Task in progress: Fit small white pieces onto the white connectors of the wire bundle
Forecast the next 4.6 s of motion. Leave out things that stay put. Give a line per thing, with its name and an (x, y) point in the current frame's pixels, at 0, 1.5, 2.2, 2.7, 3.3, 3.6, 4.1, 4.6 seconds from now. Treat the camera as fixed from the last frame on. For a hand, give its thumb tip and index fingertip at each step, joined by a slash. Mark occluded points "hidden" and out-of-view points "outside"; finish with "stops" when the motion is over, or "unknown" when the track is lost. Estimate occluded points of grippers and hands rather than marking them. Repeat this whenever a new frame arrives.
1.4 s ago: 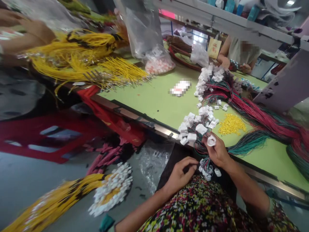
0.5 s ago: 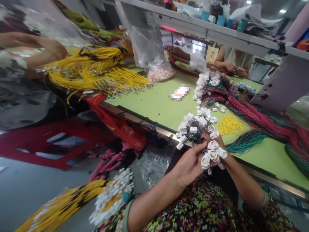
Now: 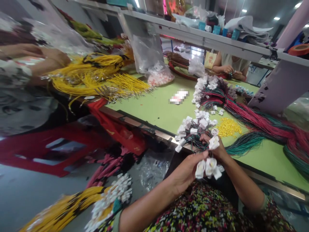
wire bundle with white connectors: (201, 139) (201, 133) (200, 134) (200, 131) (202, 129) (203, 129) (204, 129) (204, 131)
left hand: (208, 154)/(211, 160) (196, 131)/(192, 130) (193, 137)/(191, 139) (197, 130)/(196, 131) (199, 128)/(191, 120) (199, 123)/(196, 120) (195, 130)/(193, 118) (197, 128)/(200, 121)

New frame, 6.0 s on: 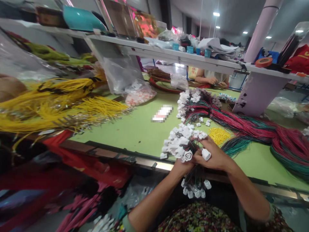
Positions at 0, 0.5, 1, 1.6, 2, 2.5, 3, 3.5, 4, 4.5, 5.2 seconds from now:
left hand: (201, 150)/(200, 147) (197, 141)/(199, 147) (201, 145)/(201, 153) (204, 149)/(205, 147) (203, 152)/(201, 147) (203, 151)/(201, 146) (202, 150)/(202, 147) (203, 152)/(201, 149) (201, 153)/(203, 151) (201, 155)/(202, 153) (204, 156)/(206, 154)
right hand: (193, 155)/(191, 141) (220, 158)/(214, 157) (209, 149)/(208, 142) (207, 148)/(201, 146) (214, 150)/(213, 152) (210, 151)/(211, 154) (208, 149)/(206, 149) (208, 150)/(206, 150) (208, 150)/(206, 152) (207, 152)/(204, 154) (204, 151)/(204, 150)

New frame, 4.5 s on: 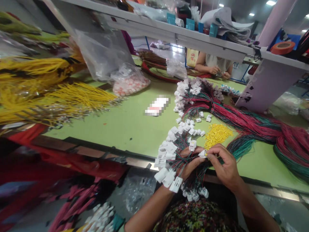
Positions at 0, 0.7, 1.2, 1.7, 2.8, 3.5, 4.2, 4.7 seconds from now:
left hand: (203, 157)/(203, 154) (205, 158)/(207, 155) (198, 149)/(205, 149) (208, 158)/(207, 166) (209, 162)/(208, 150) (209, 160)/(210, 151) (201, 151)/(201, 148) (202, 152)/(200, 147)
right hand: (209, 155)/(207, 157) (206, 154)/(206, 151) (219, 188)/(215, 189) (210, 154)/(207, 150) (207, 156)/(207, 151) (211, 157)/(211, 154) (215, 163)/(212, 165) (212, 150)/(208, 149)

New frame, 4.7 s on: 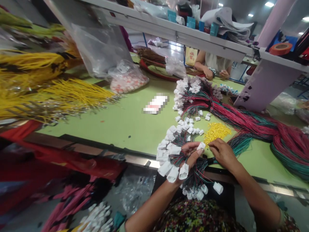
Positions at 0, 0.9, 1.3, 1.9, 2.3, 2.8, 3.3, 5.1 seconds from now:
small yellow insert: (209, 146) (207, 147) (206, 148) (209, 151) (207, 152) (207, 152) hidden hidden
left hand: (201, 149)/(199, 145) (202, 149)/(201, 146) (205, 149)/(202, 148) (202, 154)/(202, 149) (203, 156)/(204, 152) (205, 157)/(206, 153) (204, 159)/(206, 152) (206, 150)/(206, 146)
right hand: (211, 148)/(207, 147) (208, 150)/(207, 148) (207, 150)/(207, 152) (211, 151)/(209, 152) (209, 155)/(207, 155) (209, 155)/(208, 156) (208, 155)/(210, 153) (204, 171)/(204, 163)

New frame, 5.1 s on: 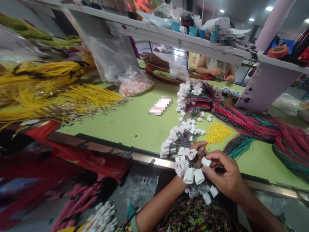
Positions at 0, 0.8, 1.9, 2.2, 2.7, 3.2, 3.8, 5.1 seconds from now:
left hand: (207, 149)/(207, 145) (200, 148)/(201, 146) (202, 149)/(201, 147) (202, 148)/(201, 147) (202, 148)/(201, 147) (201, 149)/(201, 147) (202, 151)/(201, 148) (206, 157)/(207, 153)
right hand: (205, 168)/(205, 160) (219, 147)/(218, 148) (212, 149)/(210, 152) (216, 146)/(215, 148) (215, 145)/(210, 148) (211, 149)/(212, 152) (211, 148)/(209, 150) (208, 154)/(206, 149)

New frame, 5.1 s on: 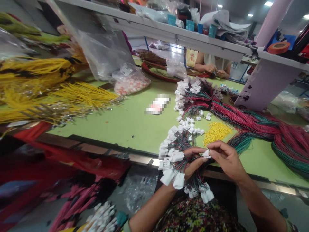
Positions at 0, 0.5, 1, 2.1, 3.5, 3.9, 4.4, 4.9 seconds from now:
left hand: (206, 157)/(206, 152) (205, 150)/(208, 152) (212, 158)/(206, 152) (203, 150)/(203, 143) (205, 152)/(204, 148) (204, 153)/(204, 149) (206, 154)/(206, 151) (205, 156)/(205, 152)
right hand: (208, 154)/(206, 149) (221, 192)/(220, 194) (206, 154)/(202, 149) (216, 146)/(213, 148) (209, 152)/(208, 153) (210, 156)/(206, 155) (208, 155)/(208, 156) (211, 155)/(210, 157)

